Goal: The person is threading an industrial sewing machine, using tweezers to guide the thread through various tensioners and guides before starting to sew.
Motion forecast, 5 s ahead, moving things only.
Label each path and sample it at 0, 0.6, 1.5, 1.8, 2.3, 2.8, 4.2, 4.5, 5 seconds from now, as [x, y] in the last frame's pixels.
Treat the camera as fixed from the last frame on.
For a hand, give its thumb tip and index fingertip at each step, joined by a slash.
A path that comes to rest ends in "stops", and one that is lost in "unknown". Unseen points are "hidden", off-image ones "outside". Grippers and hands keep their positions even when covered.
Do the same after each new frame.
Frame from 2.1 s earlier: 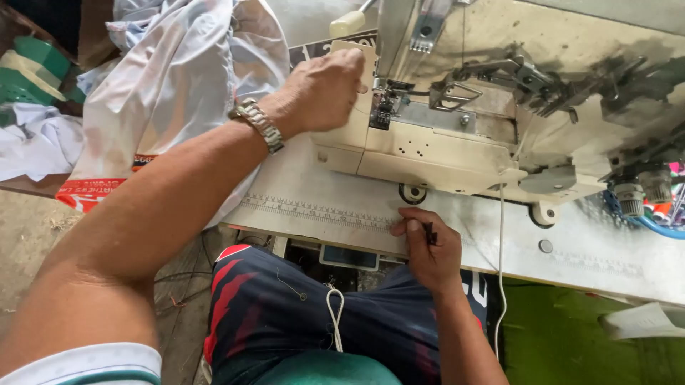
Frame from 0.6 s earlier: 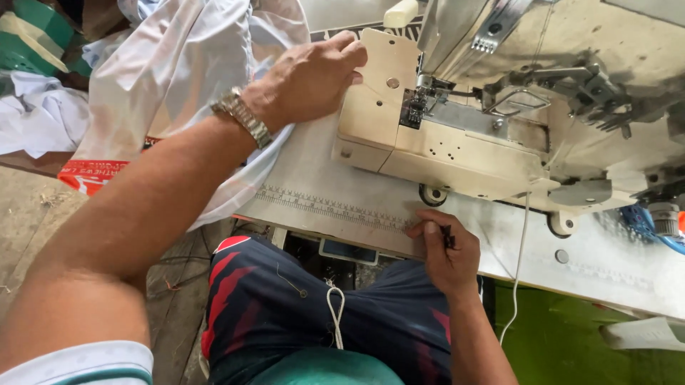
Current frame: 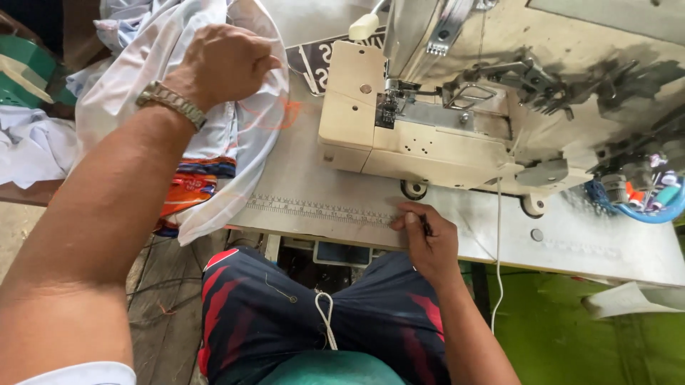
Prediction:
tangled orange thread: [285, 114] [228, 99] hidden hidden hidden [264, 142] stops
thin dark sewing thread: hidden [330, 95] [361, 89] [381, 114] [363, 81] [343, 129] [383, 113] [384, 110] [381, 128]
left hand: [281, 57]/[258, 68] [160, 34]/[131, 55] [325, 49]/[330, 65] [386, 113]/[364, 99] [357, 50]/[322, 65] [283, 164]/[287, 160] [376, 105]/[392, 108] [389, 112]/[376, 111] [386, 110]/[387, 115]

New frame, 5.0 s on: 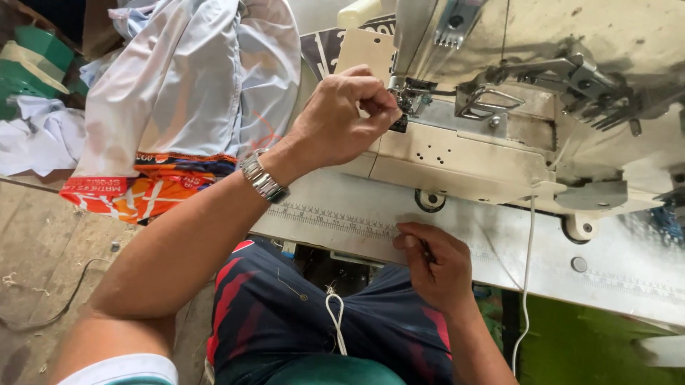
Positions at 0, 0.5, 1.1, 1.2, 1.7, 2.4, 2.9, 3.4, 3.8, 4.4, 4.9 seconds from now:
red and black thread snips: [427, 252] [423, 250] [419, 250] [419, 249] [420, 252] [419, 251] [423, 249] [456, 165] [429, 132] [422, 124] [428, 148]
thin dark sewing thread: [385, 134] [322, 127] [382, 120] [380, 119] [383, 137] [374, 138] [371, 118] [357, 92] [346, 86] [367, 90] [391, 112]
left hand: [392, 112]/[392, 118] [302, 128]/[299, 131] [385, 109]/[385, 107] [376, 107]/[380, 114] [378, 129]/[381, 132] [374, 114]/[377, 118] [368, 110]/[365, 118] [350, 96]/[357, 88] [332, 87]/[344, 77] stops
right hand: [410, 239]/[404, 226] [409, 235]/[398, 225] [406, 235]/[392, 226] [403, 236]/[396, 227] [405, 236]/[394, 228] [403, 237]/[393, 228] [405, 234]/[400, 226] [433, 143]/[435, 135] [415, 109]/[415, 102] [412, 108]/[410, 102] [417, 135]/[418, 128]

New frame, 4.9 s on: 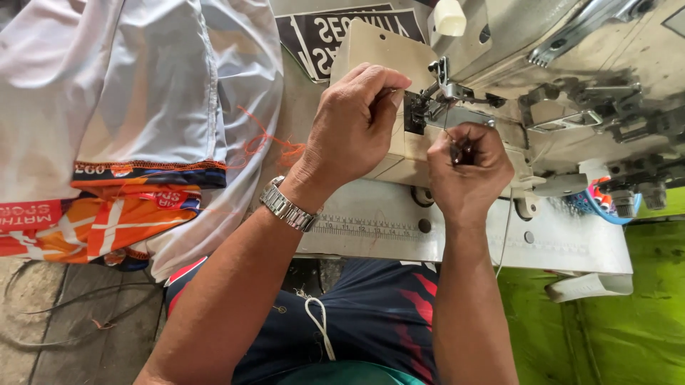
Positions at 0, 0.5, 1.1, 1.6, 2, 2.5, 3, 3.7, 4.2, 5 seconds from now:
red and black thread snips: [460, 152] [451, 150] [443, 174] [462, 220] [470, 207] [532, 272] [529, 246] [536, 227] [490, 249] [504, 258]
thin dark sewing thread: [443, 120] [433, 129] [433, 138] [425, 168] [411, 144] [447, 147] [483, 152] [476, 175] [478, 163] [439, 165]
left hand: [390, 93]/[407, 87] [427, 118]/[431, 116] [428, 122]/[434, 118] [407, 194]/[403, 192] [400, 252]/[398, 251] [485, 228]/[492, 232] [474, 180]/[456, 198] [493, 246]/[476, 246] [486, 230]/[524, 227] [446, 234]/[431, 236]
right hand: [447, 139]/[451, 133] [433, 150]/[439, 139] [422, 169]/[432, 165] [420, 212]/[424, 208] [431, 193]/[422, 200] [488, 268]/[484, 273] [512, 253]/[499, 235] [503, 229]/[490, 209] [452, 248]/[446, 250] [468, 256]/[469, 265]

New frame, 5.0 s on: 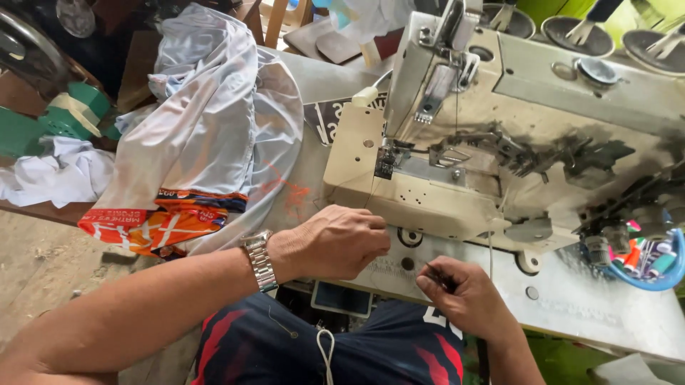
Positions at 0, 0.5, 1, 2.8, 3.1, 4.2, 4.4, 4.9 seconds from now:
red and black thread snips: [441, 279] [452, 257] [429, 253] [425, 270] stops
curved metal tweezers: hidden hidden hidden hidden hidden [414, 244] [412, 243] [394, 256]
thin dark sewing thread: [371, 192] [394, 220] [418, 246] [388, 173] [390, 177] [379, 176] [382, 170] [384, 167]
left hand: [384, 251]/[373, 251] [381, 221]/[376, 235] [400, 231]/[398, 241] [379, 178]/[387, 179] [380, 179]/[388, 181] [375, 183]/[378, 184] [379, 178]/[380, 178] [381, 176]/[384, 174]
right hand: [418, 280]/[421, 289] [444, 268]/[432, 250] [418, 262]/[420, 249] unknown

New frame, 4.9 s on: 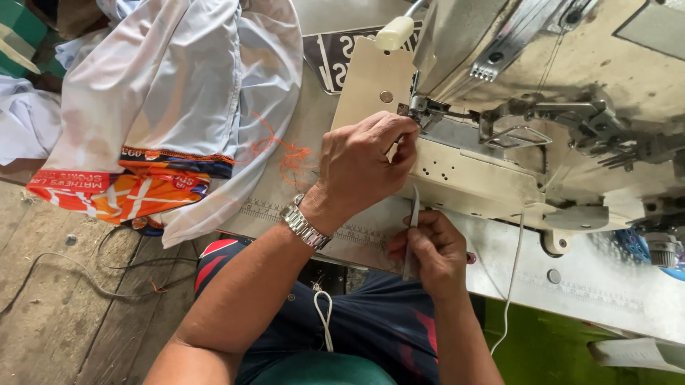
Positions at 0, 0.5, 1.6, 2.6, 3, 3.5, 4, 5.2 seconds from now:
curved metal tweezers: [412, 230] [408, 232] [411, 228] [455, 156] [457, 149] [457, 150] [459, 169] [455, 148]
left hand: [410, 138]/[416, 136] [409, 136]/[416, 131] [412, 130]/[416, 124] stops
right hand: [410, 232]/[403, 223] [403, 238]/[397, 228] [400, 234]/[398, 219] [463, 163]/[457, 150] [466, 156]/[458, 143] [465, 158]/[458, 144] [455, 171]/[454, 151] [459, 157]/[452, 141]

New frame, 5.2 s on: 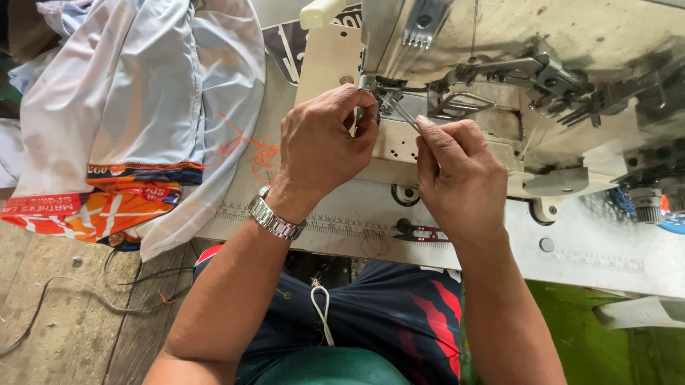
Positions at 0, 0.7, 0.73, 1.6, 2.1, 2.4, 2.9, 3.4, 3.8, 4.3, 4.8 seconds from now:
curved metal tweezers: [418, 128] [416, 128] [415, 129] [436, 164] [432, 191] [423, 192] [441, 182] [397, 221] [392, 230] [388, 232] [385, 232]
thin dark sewing thread: [377, 106] [378, 103] [378, 103] [368, 130] [340, 163] [342, 153] [355, 165] [367, 112] [361, 105] [369, 106] [369, 104]
left hand: [371, 112]/[376, 107] [369, 107]/[374, 97] [370, 107]/[373, 96] [347, 135]/[365, 133] [341, 187]/[346, 183] [352, 195]/[351, 165] [354, 189]/[359, 190] [359, 124]/[360, 128] [355, 120]/[360, 118] [362, 114]/[365, 113] [362, 115]/[366, 112]
right hand: [425, 137]/[414, 121] [422, 134]/[409, 127] [422, 134]/[409, 128] [429, 165]/[421, 151] [386, 183]/[385, 166] [364, 211]/[371, 181] [383, 184]/[389, 181] [382, 227]/[380, 217] [386, 232]/[381, 238] stops

